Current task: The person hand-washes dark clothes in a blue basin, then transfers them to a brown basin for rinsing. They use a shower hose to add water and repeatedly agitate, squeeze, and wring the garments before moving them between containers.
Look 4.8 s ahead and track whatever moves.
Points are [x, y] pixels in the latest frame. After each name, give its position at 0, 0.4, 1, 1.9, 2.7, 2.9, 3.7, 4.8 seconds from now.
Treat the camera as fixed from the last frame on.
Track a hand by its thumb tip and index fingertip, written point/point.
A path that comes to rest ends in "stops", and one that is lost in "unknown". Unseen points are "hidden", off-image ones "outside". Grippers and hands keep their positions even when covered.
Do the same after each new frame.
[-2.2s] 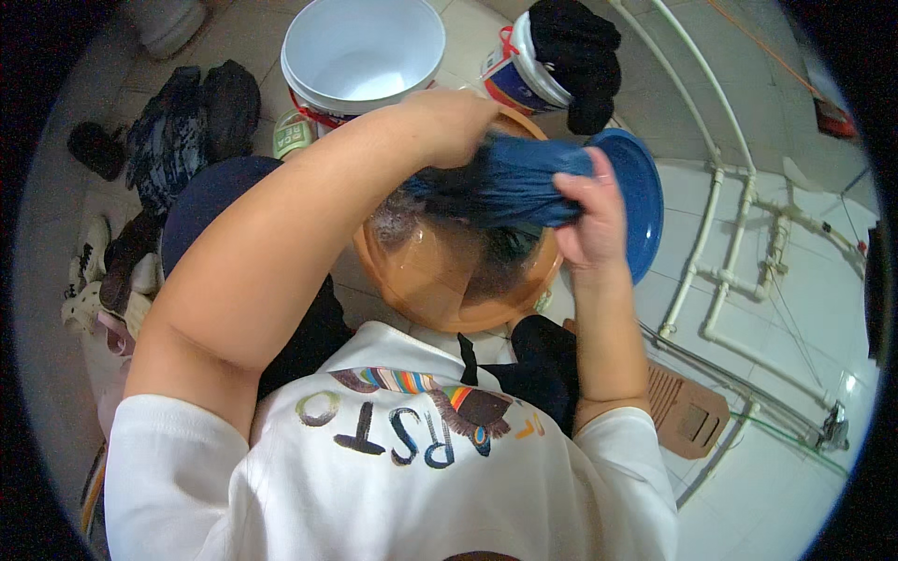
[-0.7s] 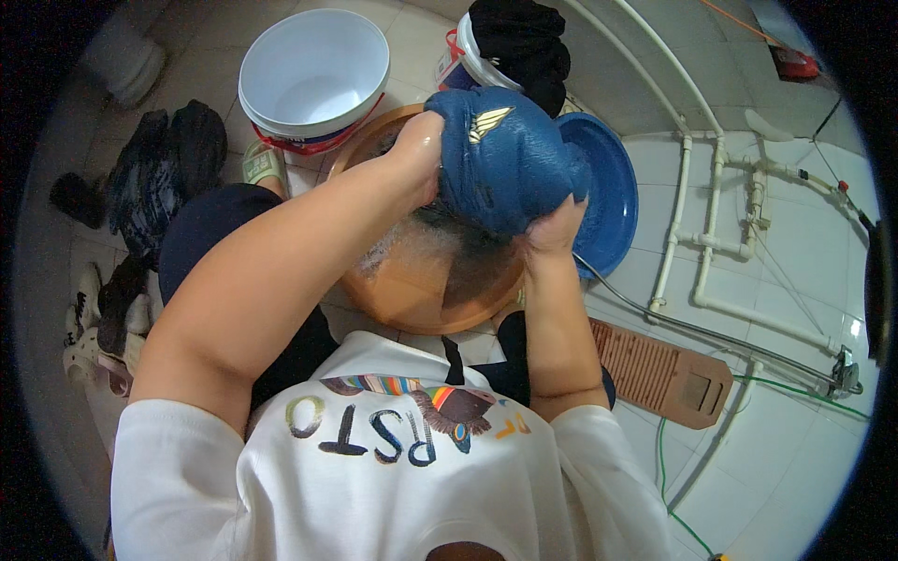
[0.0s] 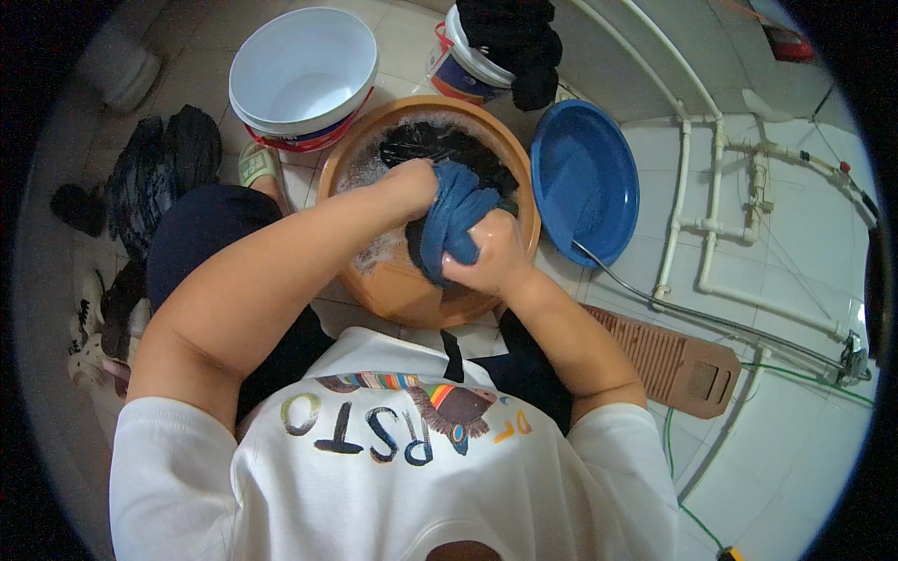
blue garment with gold logo: [455, 213] [552, 202] [567, 172] stops
empty white bucket with red handle: [305, 77] [305, 77] [305, 77] [298, 80] [300, 52] [318, 49] [307, 37] outside
dark green and black garment: [446, 149] [446, 149] [436, 165] [444, 152] stops
left hand: [439, 185]/[436, 186] [487, 179]/[459, 158] [428, 247]/[424, 228] [286, 109]/[282, 125] [267, 70]/[253, 56] [271, 62]/[261, 52] [246, 55]/[254, 60] [260, 33]/[256, 10]
right hand: [442, 246]/[453, 230] [620, 182]/[591, 170] [479, 175]/[486, 162] [380, 198]/[375, 201] [359, 66]/[337, 66] [376, 151]/[365, 151] [378, 109]/[370, 105] [398, 195]/[399, 185]

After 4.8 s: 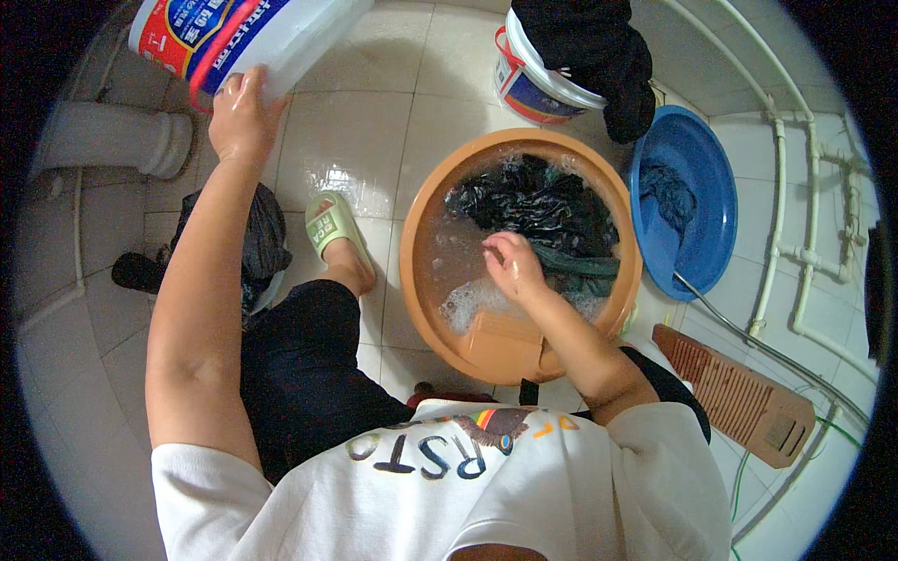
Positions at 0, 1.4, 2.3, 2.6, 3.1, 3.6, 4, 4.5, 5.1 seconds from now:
empty white bucket with red handle: [246, 39] [365, 88] stops
dark green and black garment: [540, 217] [537, 230] [550, 244] [537, 241] [548, 236] [558, 248] [541, 247] [532, 242] [552, 245]
left hand: [280, 98]/[263, 73] [349, 33]/[361, 31] [516, 250]/[509, 205] [497, 238]/[490, 215] [499, 196]/[492, 183] [539, 228]/[519, 197] [512, 279]/[509, 244] [503, 233]/[491, 216] [525, 210]/[518, 181]
right hand: [489, 254]/[489, 241] [526, 246]/[528, 249] [528, 254]/[552, 226] [525, 244]/[536, 228] [545, 198]/[550, 195] [525, 308]/[542, 294] [523, 269]/[538, 238] [536, 220]/[545, 212] [511, 310]/[519, 314]

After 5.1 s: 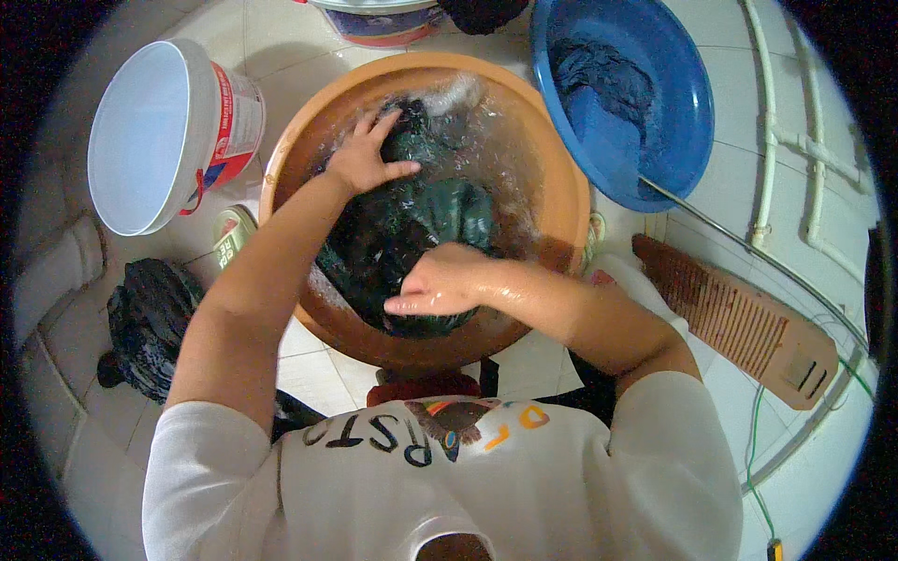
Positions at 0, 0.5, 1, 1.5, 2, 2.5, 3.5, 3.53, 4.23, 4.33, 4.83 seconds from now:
dark green and black garment: [407, 224] [425, 237] [417, 236] [416, 206] [422, 205] [427, 218] [432, 229] [432, 226] [429, 220] [423, 221] [428, 187]
left hand: [406, 162]/[391, 127] [432, 296]/[423, 240] [407, 201]/[379, 195] [388, 151]/[371, 140] [416, 270]/[396, 229] [411, 201]/[397, 171] [436, 217]/[429, 185] [434, 228]/[428, 197] [416, 186]/[412, 176] [414, 176]/[409, 166] [394, 205]/[399, 160]
right hand: [397, 309]/[424, 299] [422, 287]/[441, 233] [414, 190]/[428, 182] [443, 130]/[449, 115] [465, 251]/[455, 218] [433, 200]/[442, 168] [449, 253]/[456, 214] [452, 246]/[464, 196] [440, 196]/[453, 171] [446, 181]/[462, 157] [453, 201]/[457, 164]

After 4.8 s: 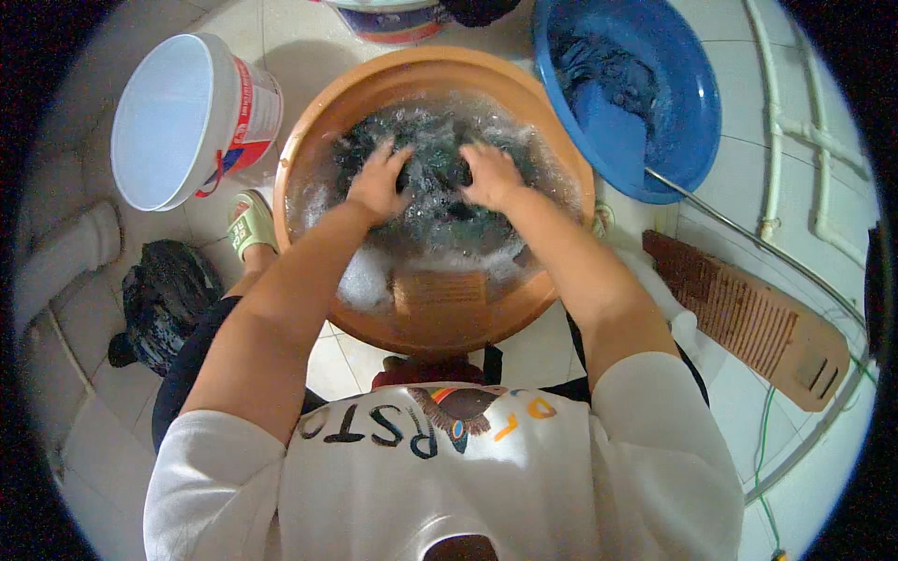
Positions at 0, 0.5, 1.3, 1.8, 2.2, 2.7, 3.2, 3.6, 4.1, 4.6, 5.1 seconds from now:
dark green and black garment: [435, 175] [421, 214] [476, 289] [381, 257] [374, 251] [408, 231] [512, 192] [403, 263] [464, 292] hidden [502, 210]
left hand: [401, 193]/[407, 150] [386, 278]/[385, 226] [328, 191]/[343, 170] [249, 219]/[279, 178] [119, 300]/[171, 236] [211, 183]/[251, 174] [279, 313]/[395, 324] [154, 243]/[239, 159] [105, 248]/[158, 190] [425, 332]/[258, 132] [401, 215]/[386, 173]
right hand: [460, 189]/[463, 153] [457, 222]/[464, 209] [731, 354]/[776, 356] [468, 279]/[492, 236] [448, 225]/[444, 180] [554, 176]/[591, 138] [422, 198]/[419, 201] [458, 249]/[487, 194] [712, 243]/[684, 154] unknown

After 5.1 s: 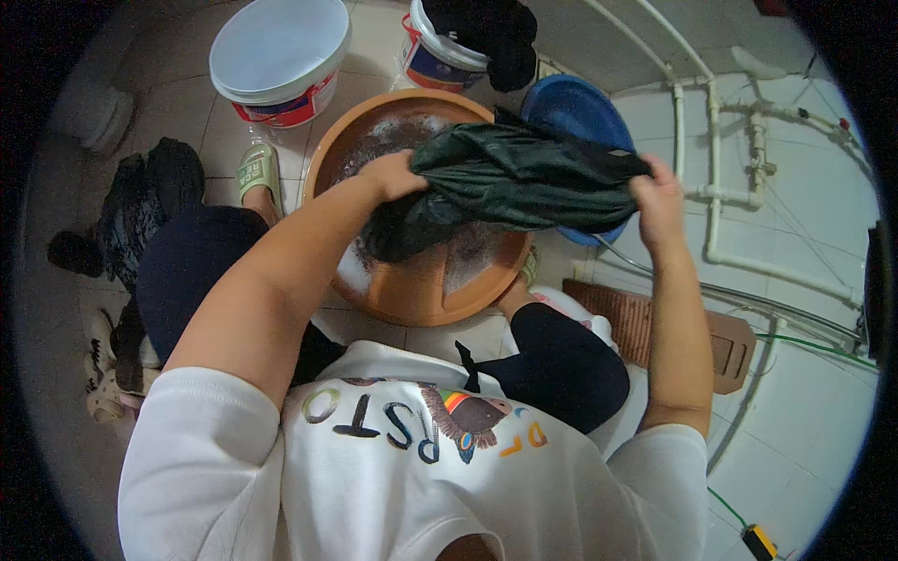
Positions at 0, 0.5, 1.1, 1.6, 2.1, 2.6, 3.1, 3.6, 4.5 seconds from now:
dark green and black garment: [505, 180] [418, 182] [404, 182] [419, 178] [471, 141] [553, 65] [494, 144] [488, 97] [465, 163]
left hand: [424, 184]/[415, 161] [401, 214]/[409, 172] [377, 185]/[367, 182] [408, 175]/[398, 169] [380, 209]/[383, 145] [472, 168]/[455, 89] [439, 81]/[460, 88] [474, 81]/[516, 85] [424, 92]/[436, 107]
right hand: [634, 181]/[627, 163] [446, 219]/[448, 188] [453, 190]/[455, 186] [459, 213]/[460, 177] [522, 107]/[526, 77] [772, 55]/[751, 39] [597, 205]/[601, 192] [572, 170]/[518, 142] [550, 163]/[526, 147]

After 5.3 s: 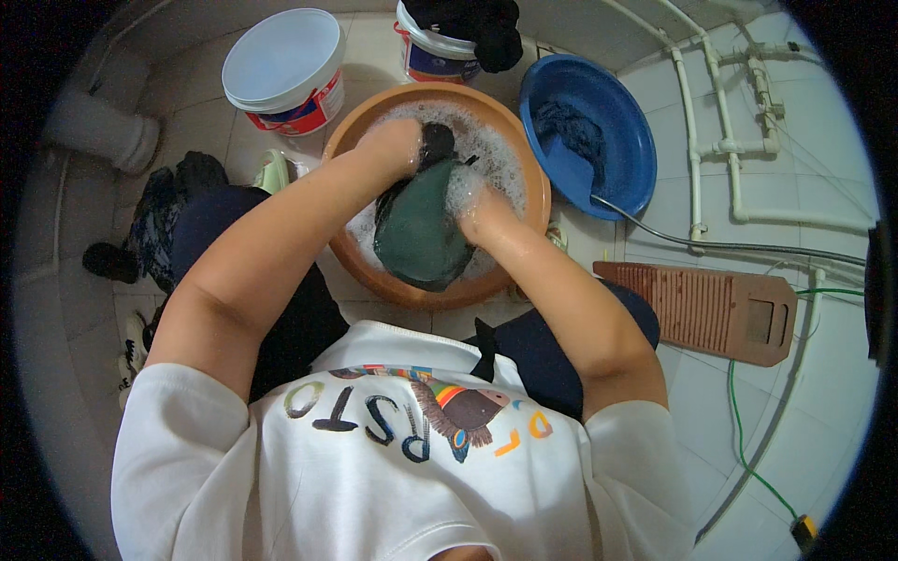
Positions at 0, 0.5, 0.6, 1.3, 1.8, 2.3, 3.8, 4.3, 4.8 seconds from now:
dark green and black garment: [424, 217] [411, 238] [412, 238] [474, 133] [618, 127] [586, 130] stops
orange-brown wash basin: [436, 196] [436, 196] [436, 196] [436, 196] [436, 196] [437, 194] [423, 205] [425, 219] [434, 197]
left hand: [410, 155]/[410, 146] [409, 172]/[409, 162] [409, 173]/[408, 164] [409, 111]/[428, 125] [453, 91]/[454, 94] [381, 120]/[382, 120] [319, 212]/[315, 221] [296, 181]/[307, 187] [336, 146]/[367, 143]
right hand: [456, 205]/[453, 183] [448, 232]/[449, 230] [445, 233]/[447, 232] [568, 135]/[534, 125] [671, 145]/[646, 130] [516, 216]/[522, 221] [534, 233]/[540, 238] [549, 192]/[547, 199] [487, 209]/[510, 180]

